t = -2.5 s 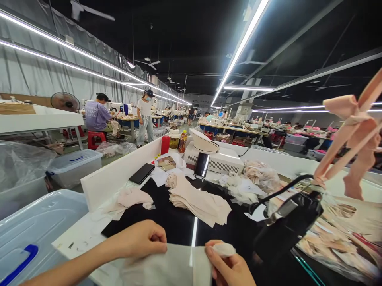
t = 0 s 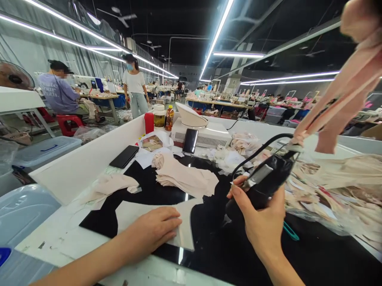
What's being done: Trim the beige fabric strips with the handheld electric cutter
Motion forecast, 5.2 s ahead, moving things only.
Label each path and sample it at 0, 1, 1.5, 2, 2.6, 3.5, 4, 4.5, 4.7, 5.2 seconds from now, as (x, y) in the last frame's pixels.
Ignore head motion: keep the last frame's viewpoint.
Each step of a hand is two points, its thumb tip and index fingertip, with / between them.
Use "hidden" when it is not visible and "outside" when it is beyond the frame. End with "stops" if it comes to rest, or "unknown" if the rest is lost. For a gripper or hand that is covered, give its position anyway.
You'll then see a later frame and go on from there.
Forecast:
black handheld electric cutter: (264, 183) (248, 208) (249, 207) (247, 206) (248, 208) (246, 209) (247, 208) (249, 205) (248, 204) (250, 206)
left hand: (175, 231)/(182, 227) (192, 243)/(186, 255) (188, 245)/(186, 254) (188, 247)/(188, 253) (193, 242)/(189, 246) (184, 242)/(194, 251) stops
right hand: (232, 183)/(249, 181) (221, 214)/(235, 193) (222, 211)/(236, 193) (218, 211)/(234, 193) (218, 212)/(235, 193) (218, 213)/(236, 193) (218, 213)/(235, 193) (219, 208)/(237, 191) stops

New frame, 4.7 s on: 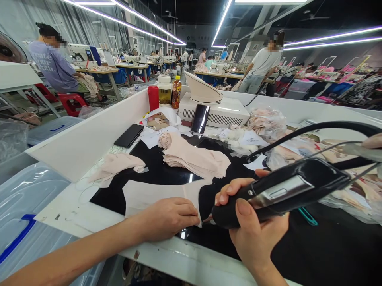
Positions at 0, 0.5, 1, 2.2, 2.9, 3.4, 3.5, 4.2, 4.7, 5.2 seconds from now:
beige fabric piece: (162, 194) (162, 194) (162, 193) (154, 206) stops
black handheld electric cutter: (278, 191) (282, 194) (274, 193) (299, 180) (294, 181) (298, 182) (304, 185) (292, 182) (300, 185) (306, 183)
left hand: (192, 220)/(202, 227) (192, 220)/(201, 227) (192, 220)/(200, 226) (206, 223)/(211, 223) (211, 221)/(213, 214) (209, 222)/(212, 213) (209, 221)/(212, 213) (209, 221)/(212, 213) (202, 222)/(206, 219) (201, 222)/(207, 221)
right hand: (234, 194)/(258, 174) (236, 193)/(259, 173) (233, 193)/(256, 174) (258, 175)/(283, 168) (251, 178)/(274, 177) (255, 180)/(277, 173) (258, 183)/(284, 169) (250, 181)/(275, 175) (253, 183)/(283, 170) (259, 178)/(285, 168)

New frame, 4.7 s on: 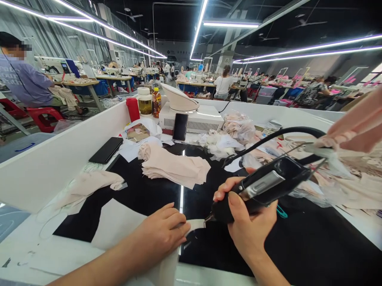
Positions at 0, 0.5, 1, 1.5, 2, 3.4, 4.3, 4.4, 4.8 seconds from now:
beige fabric piece: (131, 224) (133, 225) (133, 225) (132, 224) (132, 224) (147, 218) (152, 223) stops
black handheld electric cutter: (261, 187) (265, 185) (248, 182) (255, 183) (253, 192) (289, 216) (282, 209) (277, 199) (252, 189)
left hand: (187, 235)/(192, 231) (187, 235)/(193, 233) (188, 234)/(194, 233) (188, 234)/(193, 233) (188, 233)/(193, 233) (168, 227)/(184, 225) (200, 274)/(198, 231) (201, 273)/(198, 230) (204, 272)/(198, 230)
right hand: (225, 189)/(248, 173) (228, 184)/(249, 171) (217, 183)/(235, 170) (223, 184)/(243, 168) (221, 194)/(238, 176) (235, 211)/(264, 195) (234, 205)/(260, 189) (231, 197)/(256, 183) (218, 189)/(239, 174)

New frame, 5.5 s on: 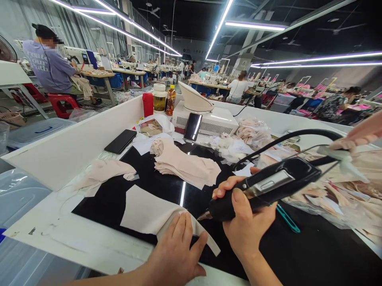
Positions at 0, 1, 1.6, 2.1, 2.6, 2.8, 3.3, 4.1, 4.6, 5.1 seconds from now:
beige fabric piece: (160, 216) (161, 218) (160, 219) (160, 219) (159, 208) stops
black handheld electric cutter: (266, 188) (266, 202) (254, 192) (249, 188) (273, 196) (286, 214) (283, 219) (279, 218) (276, 215) (264, 200)
left hand: (206, 275)/(204, 231) (198, 275)/(195, 236) (196, 278)/(195, 238) (198, 273)/(194, 236) (165, 227)/(180, 222) (173, 225)/(183, 219) (178, 224)/(181, 217) (189, 247)/(194, 240) (188, 248)/(192, 240) (190, 251)/(193, 241)
right hand: (229, 184)/(250, 171) (224, 198)/(248, 184) (219, 188)/(241, 175) (216, 184)/(237, 173) (231, 193)/(252, 176) (240, 210)/(259, 189) (234, 218)/(254, 194) (236, 218)/(254, 194) (238, 211)/(258, 190) (227, 195)/(248, 181)

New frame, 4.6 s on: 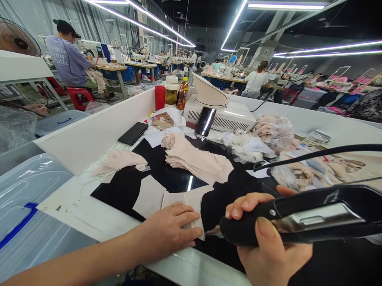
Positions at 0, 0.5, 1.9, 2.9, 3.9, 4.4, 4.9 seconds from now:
beige fabric piece: (170, 201) (170, 200) (177, 236) (182, 238) (177, 237) (178, 241) (177, 242)
black handheld electric cutter: (303, 218) (288, 202) (298, 216) (284, 192) (289, 200) stops
left hand: (196, 240)/(200, 233) (198, 242)/(201, 234) (194, 234)/(199, 228) (197, 236)/(200, 229) (192, 214)/(199, 213) (190, 230)/(199, 222) (191, 232)/(199, 225)
right hand: (256, 209)/(281, 190) (244, 192)/(269, 179) (249, 211)/(272, 190) (238, 187)/(263, 174) (242, 196)/(265, 180) (243, 197)/(267, 181) (243, 193)/(268, 178)

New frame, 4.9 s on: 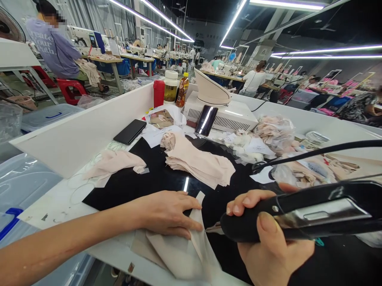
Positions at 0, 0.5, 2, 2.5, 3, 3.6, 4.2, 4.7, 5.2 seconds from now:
beige fabric piece: (178, 249) (178, 249) (181, 247) (188, 227) (273, 273) (200, 197) (201, 151) (198, 157) (204, 160)
black handheld electric cutter: (307, 214) (299, 200) (282, 179) (352, 194) stops
left hand: (193, 239)/(200, 230) (194, 240)/(202, 230) (194, 231)/(204, 223) (194, 207)/(199, 212) (214, 183)/(206, 176) (192, 166)/(191, 176) (183, 132)/(180, 131) (170, 144)/(167, 145) (125, 156)/(121, 160)
right hand: (257, 205)/(283, 188) (248, 190)/(274, 179) (242, 175)/(267, 168) (278, 210)/(249, 177) (214, 195)/(195, 200) (193, 174)/(187, 175) (218, 148)/(218, 148) (210, 156)/(213, 150) (201, 171)/(196, 167)

